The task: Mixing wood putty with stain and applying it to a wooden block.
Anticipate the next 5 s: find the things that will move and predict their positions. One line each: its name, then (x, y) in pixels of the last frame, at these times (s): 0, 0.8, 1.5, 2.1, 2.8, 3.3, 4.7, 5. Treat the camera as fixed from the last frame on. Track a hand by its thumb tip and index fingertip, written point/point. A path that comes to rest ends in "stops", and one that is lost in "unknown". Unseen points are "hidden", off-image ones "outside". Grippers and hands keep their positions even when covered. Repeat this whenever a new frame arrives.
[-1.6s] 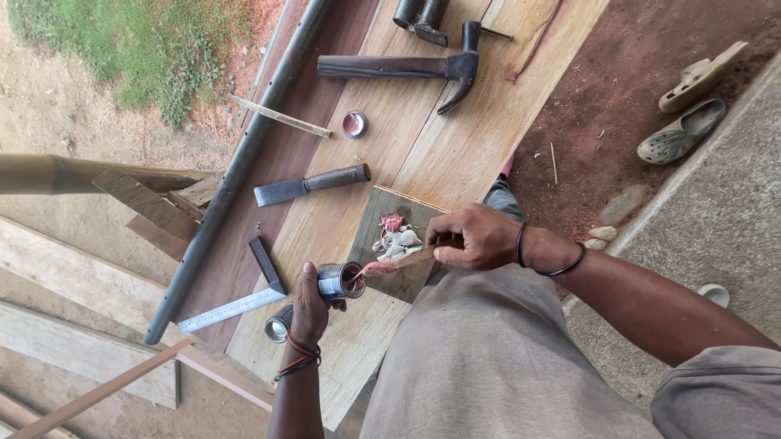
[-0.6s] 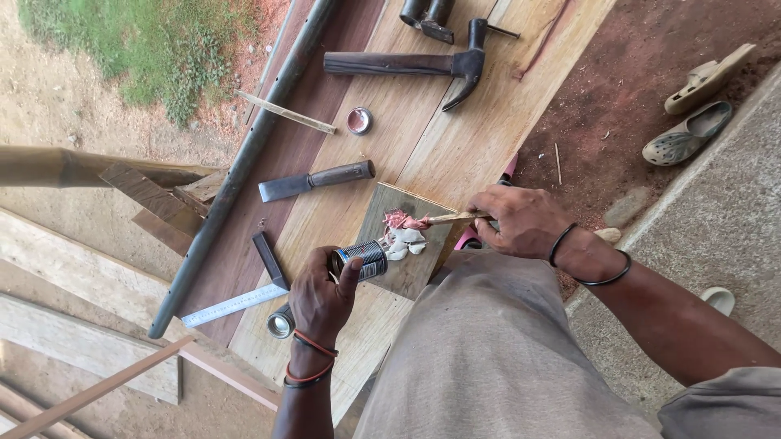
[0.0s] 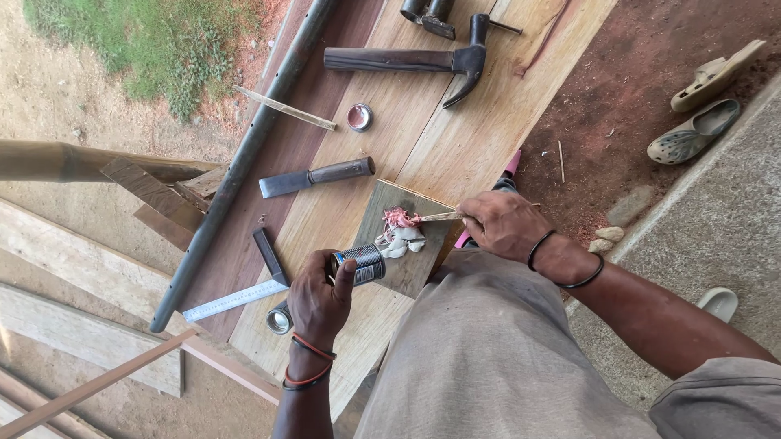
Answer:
small blue-labelled tin of pink putty: (360, 265) (353, 269) (353, 269) (352, 270) (350, 270) (341, 273) (347, 288) (341, 291)
flat wooden stick with pink tip: (464, 213) (469, 214) (475, 207) (472, 196) (472, 204) (498, 213) (435, 261) (421, 274)
left hand: (354, 260)/(336, 260) (345, 265)/(331, 265) (344, 264)/(331, 265) (341, 265)/(330, 267) (340, 265)/(328, 267) (314, 263)/(324, 265) (312, 267)/(339, 266) (302, 269)/(337, 265)
right hand: (466, 222)/(466, 215) (472, 216)/(469, 202) (474, 220)/(458, 208) (476, 209)/(458, 204) (465, 215)/(461, 209) (496, 218)/(479, 212) (427, 278)/(431, 268) (427, 285)/(427, 275)

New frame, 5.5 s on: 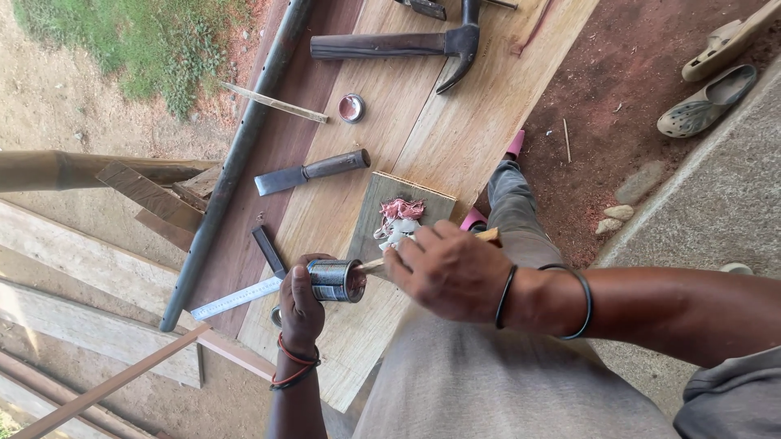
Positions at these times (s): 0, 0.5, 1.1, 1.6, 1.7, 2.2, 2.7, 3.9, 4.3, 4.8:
small blue-labelled tin of pink putty: (336, 280) (345, 286) (332, 281) (334, 280) (334, 278) (341, 271) (343, 265) (349, 257) (346, 259) (355, 259)
flat wooden stick with pink tip: (425, 251) (418, 260) (401, 276) (398, 279) (400, 280) (414, 260) (434, 248) (455, 241) (470, 245) (462, 249)
left hand: (294, 266)/(332, 263) (308, 265)/(339, 266) (290, 267)/(334, 259) (295, 269)/(331, 252) (296, 269)/(330, 251) (303, 268)/(332, 252) (321, 268)/(320, 253) (345, 266)/(322, 247) (341, 267)/(319, 248) (351, 266)/(329, 245)
right hand: (403, 268)/(397, 249) (397, 285)/(405, 276) (415, 284)/(401, 270) (415, 290)/(411, 277) (416, 285)/(413, 277) (431, 276)/(431, 258) (448, 259)/(449, 248) (472, 251)/(453, 241) (480, 256)/(470, 249) (484, 262)/(474, 247)

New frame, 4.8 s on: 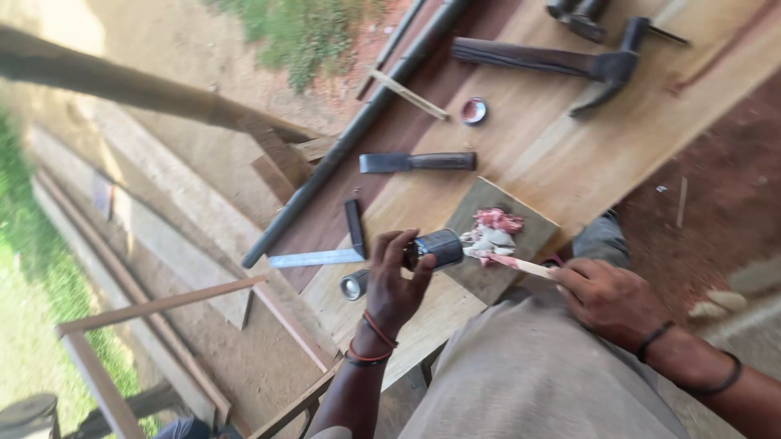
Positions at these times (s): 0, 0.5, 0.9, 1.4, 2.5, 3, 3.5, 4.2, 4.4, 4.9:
small blue-labelled tin of pink putty: (437, 250) (429, 250) (422, 250) (420, 257) (420, 261) (417, 260) (420, 263) (420, 272) stops
flat wooden stick with pink tip: (542, 272) (569, 268) (549, 256) (547, 260) (530, 260) (528, 260) (532, 260) (506, 281) (496, 291) (487, 300)
left hand: (432, 255)/(415, 230) (425, 258)/(406, 233) (405, 249)/(402, 229) (389, 241)/(407, 234) (393, 236)/(412, 263) (392, 235)/(408, 261) (394, 237)/(420, 256) (392, 242)/(417, 249) (389, 246)/(416, 248) (384, 252)/(417, 245)
right hand: (563, 292)/(555, 274) (593, 284)/(579, 264) (566, 271)/(561, 257) (542, 275)/(531, 247) (510, 279)/(502, 247) (505, 281)/(498, 249) (514, 278)/(504, 249) (515, 290)/(506, 281) (515, 296)/(501, 286) (512, 303)/(495, 296)

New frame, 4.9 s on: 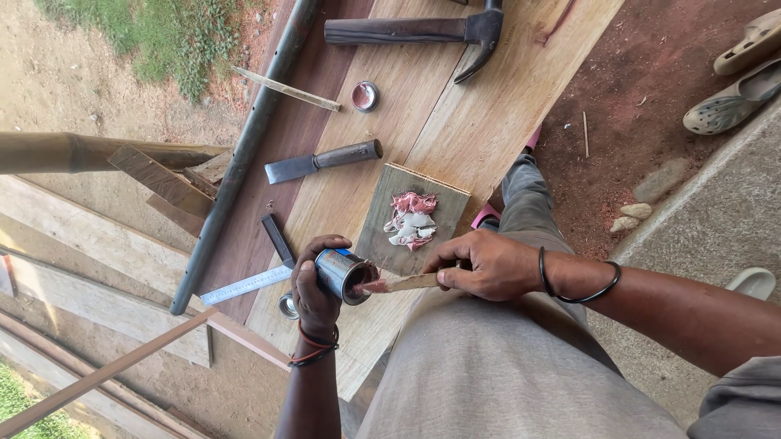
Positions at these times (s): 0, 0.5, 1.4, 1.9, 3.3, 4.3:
small blue-labelled tin of pink putty: (347, 276) (341, 265) (336, 264) (333, 266) (327, 270) (338, 263)
flat wooden stick with pink tip: (420, 282) (437, 256) (447, 225) (407, 206) (407, 137) (427, 215)
left hand: (305, 263)/(341, 245) (305, 254)/(329, 250) (298, 255)/(319, 250) (294, 258)/(316, 252) (289, 265)/(310, 257) (298, 253)/(321, 248)
right hand: (442, 279)/(427, 276) (462, 269)/(447, 252) (452, 235)/(447, 219) (415, 204)/(411, 203) (407, 164)/(412, 163) (419, 238)/(399, 224)

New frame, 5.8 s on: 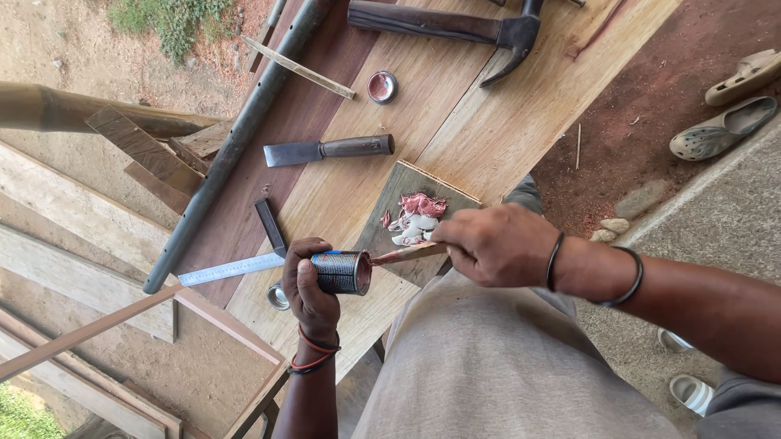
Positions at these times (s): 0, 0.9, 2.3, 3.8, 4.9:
flat wooden stick with pink tip: (430, 249) (448, 253) (443, 259) (452, 227) (437, 255)
left hand: (302, 263)/(326, 249) (313, 261)/(335, 251) (307, 260)/(331, 249) (311, 246)/(345, 249) (311, 254)/(337, 247)
right hand: (450, 249)/(440, 238) (445, 275)/(425, 252) (441, 287)/(434, 267) (454, 237)/(440, 224) (457, 259)/(441, 244)

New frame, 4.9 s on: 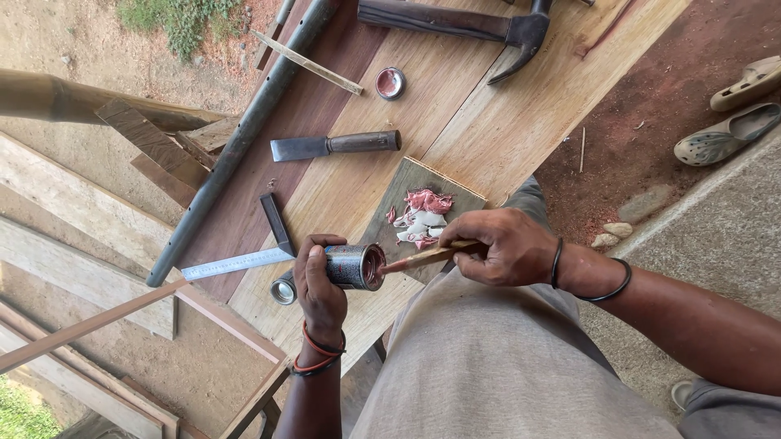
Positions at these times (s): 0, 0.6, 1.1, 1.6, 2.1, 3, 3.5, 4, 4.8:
flat wooden stick with pink tip: (439, 254) (445, 248) (430, 278) (451, 252) (456, 254) (463, 253) (471, 253) (459, 243) (437, 267)
left hand: (314, 250)/(340, 245) (314, 249)/(340, 244) (310, 255)/(336, 244) (298, 255)/(322, 243) (302, 252)/(327, 242) (304, 251)/(329, 241) (300, 251)/(327, 239) (306, 248)/(332, 237) (322, 245)/(351, 240)
right hand: (459, 258)/(443, 242) (455, 261)/(439, 245) (457, 281)/(444, 272) (476, 257)/(464, 240) (482, 270)/(452, 254) (486, 269)/(465, 249) (492, 254)/(488, 249) (491, 253)/(488, 231) (464, 273)/(462, 257)

